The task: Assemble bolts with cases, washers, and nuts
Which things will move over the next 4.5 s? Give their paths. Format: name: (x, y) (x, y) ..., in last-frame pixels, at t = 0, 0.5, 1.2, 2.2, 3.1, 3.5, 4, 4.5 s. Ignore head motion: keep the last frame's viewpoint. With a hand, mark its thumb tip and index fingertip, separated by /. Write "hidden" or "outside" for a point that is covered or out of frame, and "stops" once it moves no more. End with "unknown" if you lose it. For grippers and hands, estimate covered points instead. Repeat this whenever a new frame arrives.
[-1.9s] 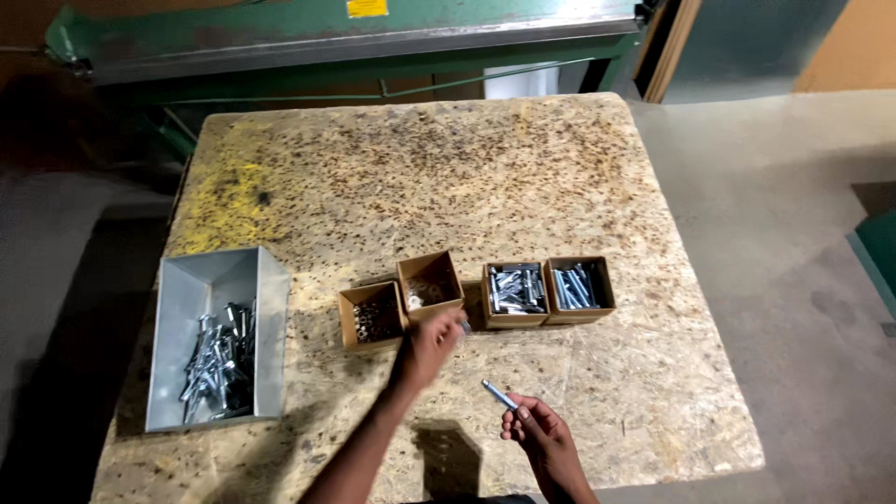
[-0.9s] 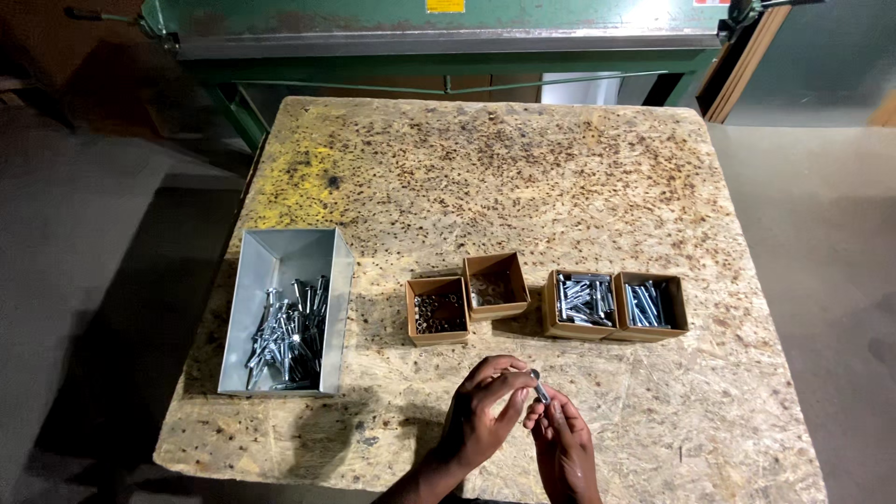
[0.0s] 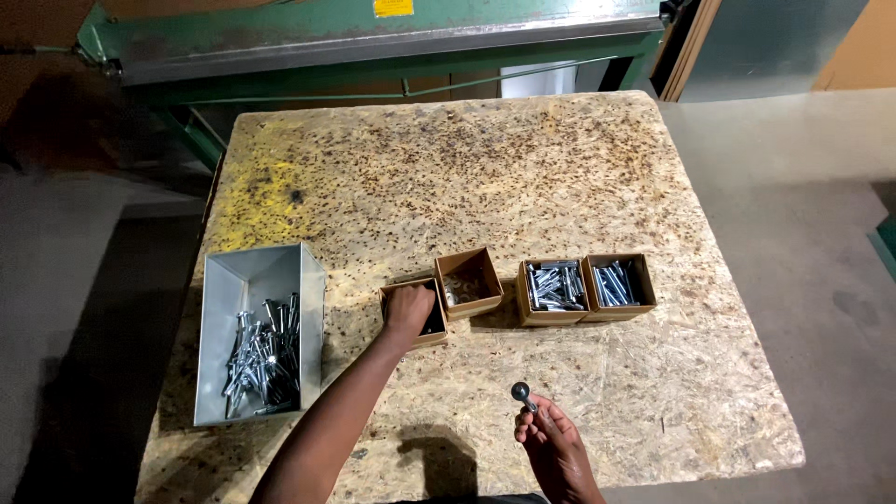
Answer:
steel bolt with sleeve: (528, 402) (522, 396) (522, 397) (511, 395) (507, 391) stops
flat metal washer: (519, 391) (513, 385) (513, 386) (497, 392) hidden hidden hidden (494, 380)
left hand: (416, 304)/(419, 313) (413, 306)/(419, 314) (408, 319)/(415, 317) (486, 391)/(489, 387) (484, 393)/(483, 383) (483, 389)/(487, 381) (476, 397)/(486, 383) (465, 388)/(478, 381)
right hand: (538, 413)/(526, 397) (534, 406)/(522, 392) (533, 405)/(521, 391) (529, 402)/(512, 389) (530, 397)/(514, 382) (525, 396)/(506, 382) (526, 393)/(516, 389) (517, 396)/(510, 398)

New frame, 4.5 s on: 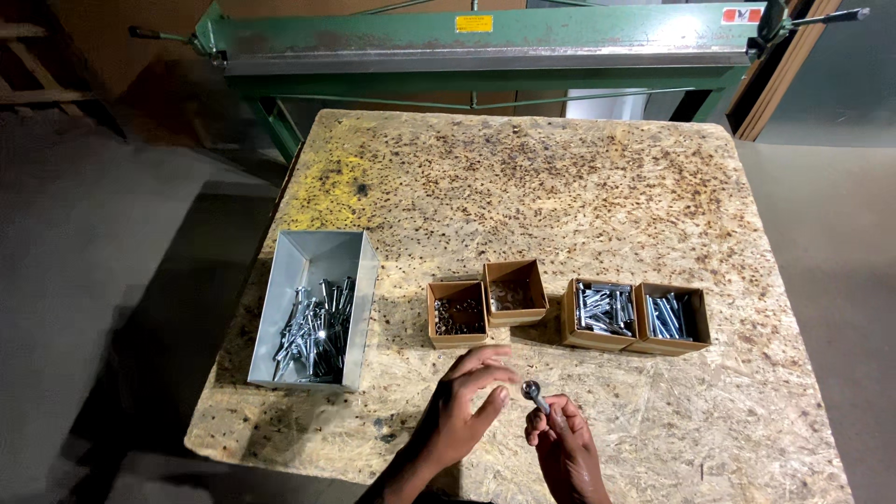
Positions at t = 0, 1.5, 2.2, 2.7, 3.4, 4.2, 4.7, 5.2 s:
steel bolt with sleeve: (539, 400) (457, 409) (353, 359) (306, 311) hidden hidden hidden hidden
steel bolt: hidden hidden hidden hidden hidden (688, 356) (639, 395) (604, 423)
metal bolt sleeve: hidden hidden hidden hidden hidden (635, 335) (616, 384) hidden
left hand: (506, 387)/(519, 383) (430, 401)/(435, 395) (358, 354)/(360, 339) (309, 324)/(312, 303) (597, 339)/(596, 335) (618, 337)/(618, 338) (614, 383)/(608, 382) (606, 408)/(612, 409)
right hand: (552, 409)/(544, 410) (486, 411)/(479, 444) (430, 431)/(420, 419) (592, 401)/(587, 389) (647, 320)/(652, 313) (692, 366)/(684, 346) (654, 389)/(637, 375) (616, 410)/(588, 402)

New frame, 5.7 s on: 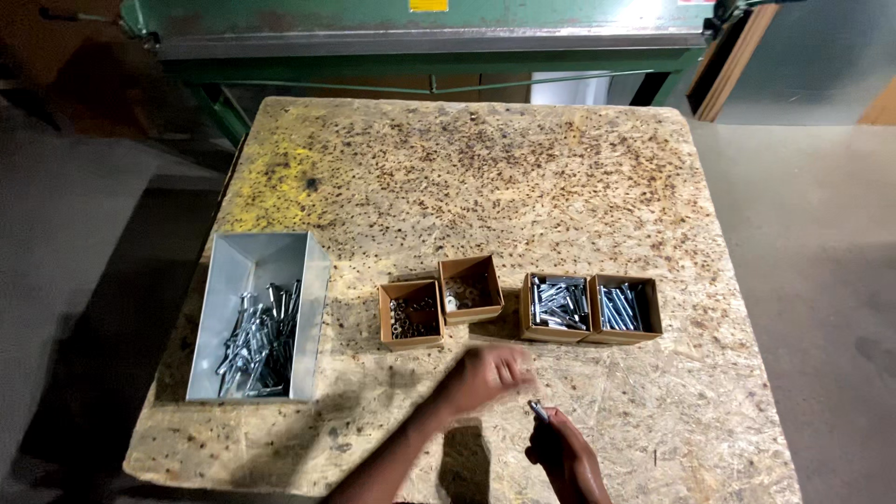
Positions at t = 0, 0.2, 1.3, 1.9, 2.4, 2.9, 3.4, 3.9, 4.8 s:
steel bolt: (539, 413) (535, 416) (526, 404) (494, 409) (484, 397) (477, 401) (483, 418) (500, 436) (492, 431)
flat metal washer: hidden hidden hidden hidden hidden (449, 391) (484, 408) (501, 427) (492, 420)
left hand: (533, 384)/(530, 357) (482, 288)/(482, 282) (508, 326)/(500, 338) (467, 404)/(476, 401) (455, 388)/(452, 388) (443, 411)/(444, 396) (426, 311)/(431, 301) (429, 303)/(436, 305) (436, 309)/(441, 309)
right hand: (552, 411)/(543, 427) (548, 418)/(543, 438) (535, 417)/(528, 423) (497, 420)/(488, 424) (496, 418)/(489, 409) (483, 414)/(468, 408) (489, 428)/(482, 425) (503, 444)/(497, 449) (501, 440)/(496, 445)

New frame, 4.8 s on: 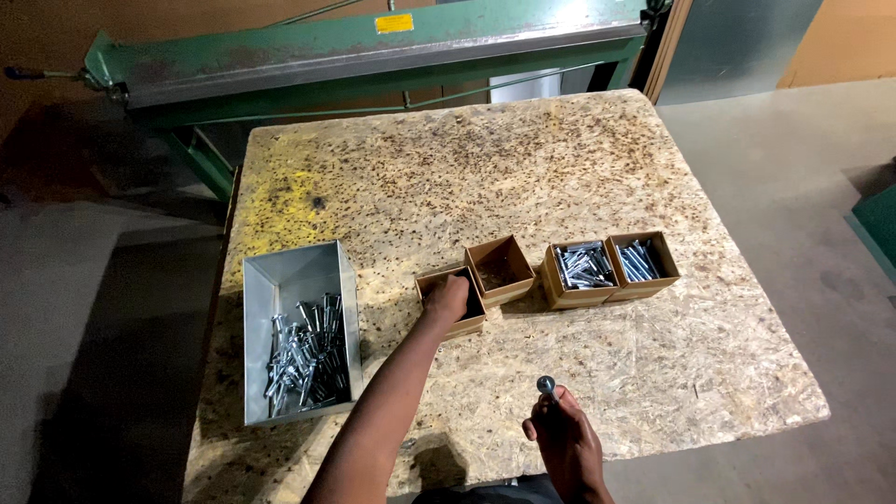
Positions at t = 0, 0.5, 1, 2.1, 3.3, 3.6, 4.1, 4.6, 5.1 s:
steel bolt: (547, 393) (536, 376) (521, 384) (502, 391) (486, 394) (487, 400) (467, 400) (331, 369) (293, 362)
flat metal washer: (545, 384) (524, 370) (503, 378) hidden (476, 388) (469, 390) (457, 394) hidden hidden
left hand: (456, 302)/(462, 302) (500, 357)/(492, 348) (509, 385)/(496, 378) (485, 390)/(463, 391) (469, 399)/(457, 374) (454, 403)/(466, 395) (443, 401)/(449, 379) (330, 358)/(333, 351) (311, 360)/(307, 352)
right hand: (558, 399)/(554, 405) (544, 386)/(532, 384) (534, 385)/(521, 388) (516, 391)/(501, 398) (500, 395)/(486, 404) (496, 398)/(482, 403) (481, 400)/(467, 409) (457, 406)/(440, 389) (529, 389)/(521, 374)

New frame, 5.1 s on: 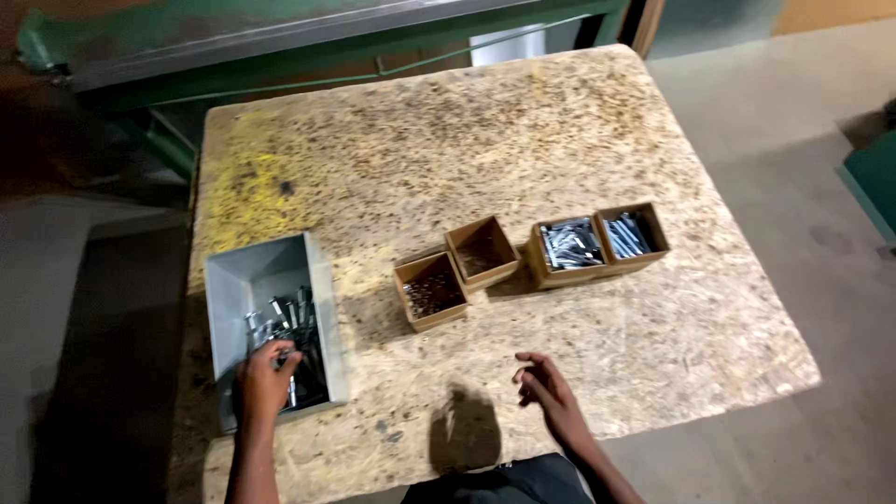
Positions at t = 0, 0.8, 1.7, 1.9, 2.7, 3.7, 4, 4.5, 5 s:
steel bolt: hidden hidden (599, 277) (577, 301) (579, 339) (567, 346) (544, 334) (521, 354) (511, 354)
left hand: (299, 355)/(295, 347) (483, 319)/(482, 311) (539, 255)/(541, 250) (540, 260)/(534, 259) (496, 251)/(499, 250) (470, 249)/(484, 253) (529, 304)/(532, 307) (514, 349)/(521, 340) (420, 293)/(425, 296)
right hand: (523, 374)/(515, 358) (630, 238)/(624, 249) (610, 288)/(601, 286) (583, 304)/(570, 300) (583, 339)/(581, 340) (575, 351)/(565, 350) (553, 340)/(543, 336) (528, 353)/(518, 348) (517, 356)/(511, 356)

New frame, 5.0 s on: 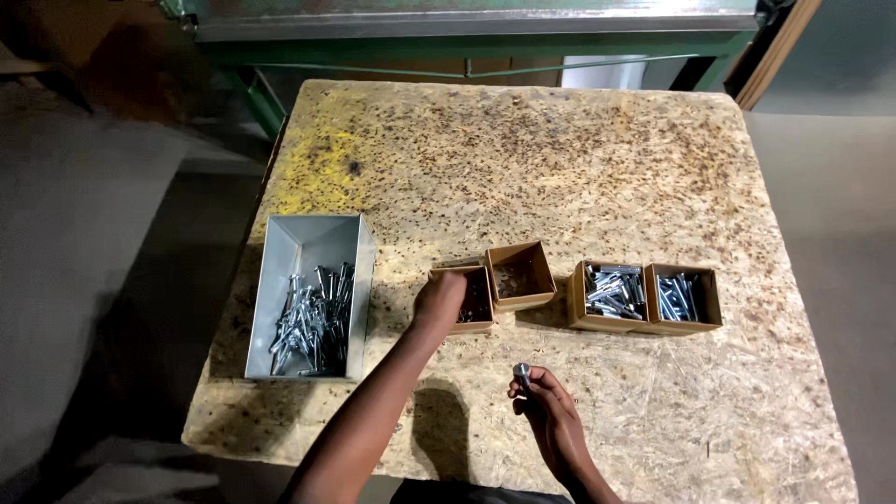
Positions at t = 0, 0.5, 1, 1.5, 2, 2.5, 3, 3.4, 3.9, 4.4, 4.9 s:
steel bolt: (524, 381) (527, 382) (522, 376) (520, 380) (527, 383) (532, 389) (538, 391) (543, 396) (546, 393) (536, 394) (531, 390)
left hand: (452, 296)/(455, 299) (456, 294)/(462, 300) (477, 298)/(480, 296) (515, 372)/(512, 363) (521, 387)/(534, 364) (532, 386)/(533, 379) (535, 397)/(545, 389) (542, 396)/(526, 391) (541, 387)/(524, 389) (539, 407)/(548, 376) (528, 395)/(535, 375)
right hand: (530, 385)/(524, 383) (533, 387)/(527, 384) (528, 383)/(523, 383) (527, 382)/(514, 376) (537, 388)/(525, 385) (540, 391)/(529, 390) (548, 394)/(537, 389) (551, 396)/(536, 391) (552, 396)/(539, 386) (545, 396)/(534, 391) (537, 395)/(527, 390)

